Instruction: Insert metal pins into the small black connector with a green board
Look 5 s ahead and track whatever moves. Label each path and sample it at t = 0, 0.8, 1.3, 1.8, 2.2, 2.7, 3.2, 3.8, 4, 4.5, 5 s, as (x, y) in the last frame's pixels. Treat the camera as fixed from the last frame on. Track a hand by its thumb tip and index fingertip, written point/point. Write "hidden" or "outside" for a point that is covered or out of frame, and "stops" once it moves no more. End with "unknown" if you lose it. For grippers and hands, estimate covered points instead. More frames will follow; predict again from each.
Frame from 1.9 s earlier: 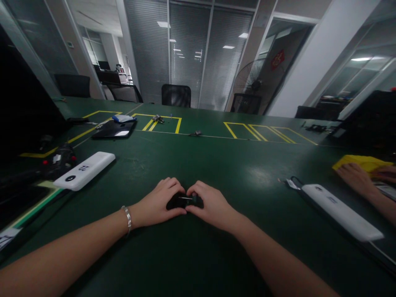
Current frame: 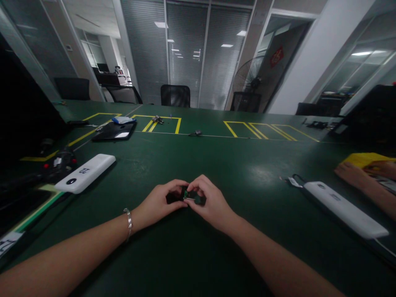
small screwdriver with dark green handle: (196, 200) (196, 199) (196, 200) (202, 189) (202, 190) (199, 193) stops
left hand: (186, 206)/(191, 187) (188, 202)/(193, 187) (185, 198)/(191, 189) (182, 191)/(188, 182) (182, 190)/(189, 181) (183, 191)/(189, 184) (182, 193)/(190, 185) (182, 193)/(189, 186) (182, 193)/(190, 186) stops
right hand: (189, 201)/(189, 193) (191, 201)/(188, 194) (188, 201)/(187, 195) (192, 190)/(193, 187) (193, 187)/(191, 193) (193, 191)/(191, 198) (191, 192)/(190, 198) stops

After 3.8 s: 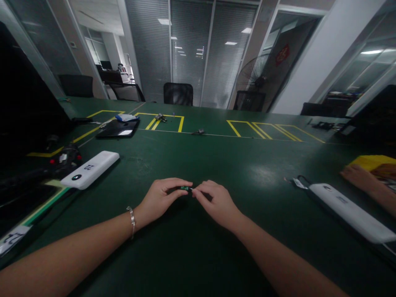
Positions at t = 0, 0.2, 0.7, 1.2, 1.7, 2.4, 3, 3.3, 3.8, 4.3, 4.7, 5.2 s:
small black connector with green board: (186, 190) (186, 190) (186, 191) (186, 190) (180, 182) (186, 188) (187, 191) (188, 192) (185, 193) (190, 196) (186, 201) (184, 198)
left hand: (186, 192)/(194, 185) (187, 192)/(194, 185) (187, 194)/(194, 187) (189, 194)/(195, 187) (184, 184)/(184, 174) (186, 191)/(196, 179) (187, 194)/(196, 188) (188, 193)/(196, 188) (186, 197)/(190, 194) (190, 201)/(196, 202) (196, 221)/(187, 201) (188, 207)/(194, 196)
right hand: (195, 191)/(194, 200) (195, 191)/(193, 200) (194, 191)/(193, 200) (194, 191)/(193, 200) (198, 186)/(195, 193) (197, 189)/(197, 197) (195, 191)/(195, 200) (194, 191)/(194, 199) (197, 187)/(197, 196) (196, 189)/(195, 198) (196, 199)/(192, 196) (195, 203)/(192, 197)

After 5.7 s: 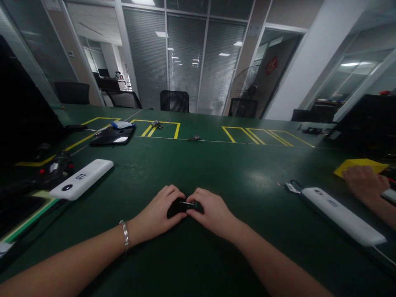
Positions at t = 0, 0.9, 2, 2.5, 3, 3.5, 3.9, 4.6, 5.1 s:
small black connector with green board: (179, 206) (184, 200) (184, 200) (182, 199) (182, 197) (182, 195) (181, 192) (181, 196) (181, 201)
left hand: (184, 214)/(188, 203) (185, 211)/(189, 194) (187, 200)/(186, 198) (185, 204)/(187, 197) (184, 201)/(185, 196) (185, 200)/(186, 193) (180, 193)/(188, 185) (182, 195)/(188, 192) (181, 201)/(187, 196)
right hand: (189, 212)/(187, 206) (188, 206)/(185, 197) (185, 208)/(181, 198) (187, 206)/(184, 199) (185, 206)/(183, 195) (189, 197)/(187, 193) (190, 200)/(184, 198) (191, 198)/(190, 204) (190, 202)/(187, 206)

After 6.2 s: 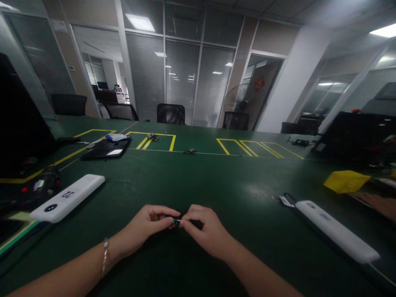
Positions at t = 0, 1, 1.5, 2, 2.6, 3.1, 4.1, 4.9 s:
small black connector with green board: (174, 223) (171, 206) (172, 214) (175, 216) (175, 215) (173, 212) (179, 215) (172, 216)
small screwdriver with dark green handle: (192, 224) (192, 218) (193, 218) (192, 220) (193, 220) (196, 215) (195, 216) (189, 217)
left hand: (175, 221)/(180, 215) (173, 213)/(179, 202) (172, 219)/(181, 209) (172, 219)/(182, 212) (174, 219)/(184, 213) (172, 215)/(176, 211) (176, 215)/(183, 211) (171, 227)/(180, 209)
right hand: (183, 221)/(179, 228) (185, 216)/(180, 222) (186, 215)/(183, 222) (185, 217)/(183, 225) (185, 217)/(182, 225) (188, 212)/(185, 218) (188, 212)/(185, 217) (182, 222)/(180, 218)

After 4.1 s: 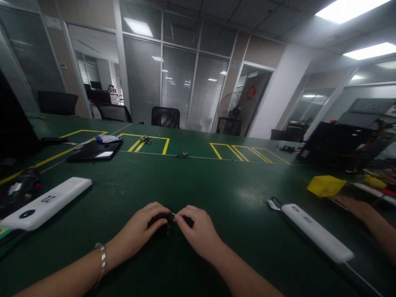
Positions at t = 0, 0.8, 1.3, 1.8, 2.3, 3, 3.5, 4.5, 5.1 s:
left hand: (165, 219)/(173, 215) (160, 232)/(169, 213) (164, 231)/(170, 211) (165, 229)/(171, 211) (167, 227)/(172, 208) (166, 223)/(171, 216) (163, 216)/(168, 208) (164, 219)/(171, 209) (164, 220)/(171, 212)
right hand: (178, 216)/(174, 221) (171, 227)/(170, 223) (170, 223)/(167, 216) (171, 221)/(167, 215) (171, 221)/(168, 213) (169, 224)/(167, 217) (172, 219)/(170, 218) (174, 218)/(170, 223) (174, 219)/(170, 225)

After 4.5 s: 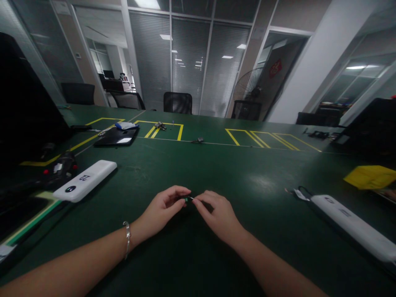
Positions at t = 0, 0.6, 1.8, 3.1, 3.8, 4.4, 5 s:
small black connector with green board: (186, 200) (184, 199) (186, 202) (178, 195) (179, 194) (185, 197) (185, 200)
left hand: (187, 202)/(192, 193) (186, 203)/(193, 196) (186, 206)/(194, 200) (181, 202)/(185, 186) (183, 199)/(186, 186) (185, 201)/(191, 191) (186, 204)/(194, 198)

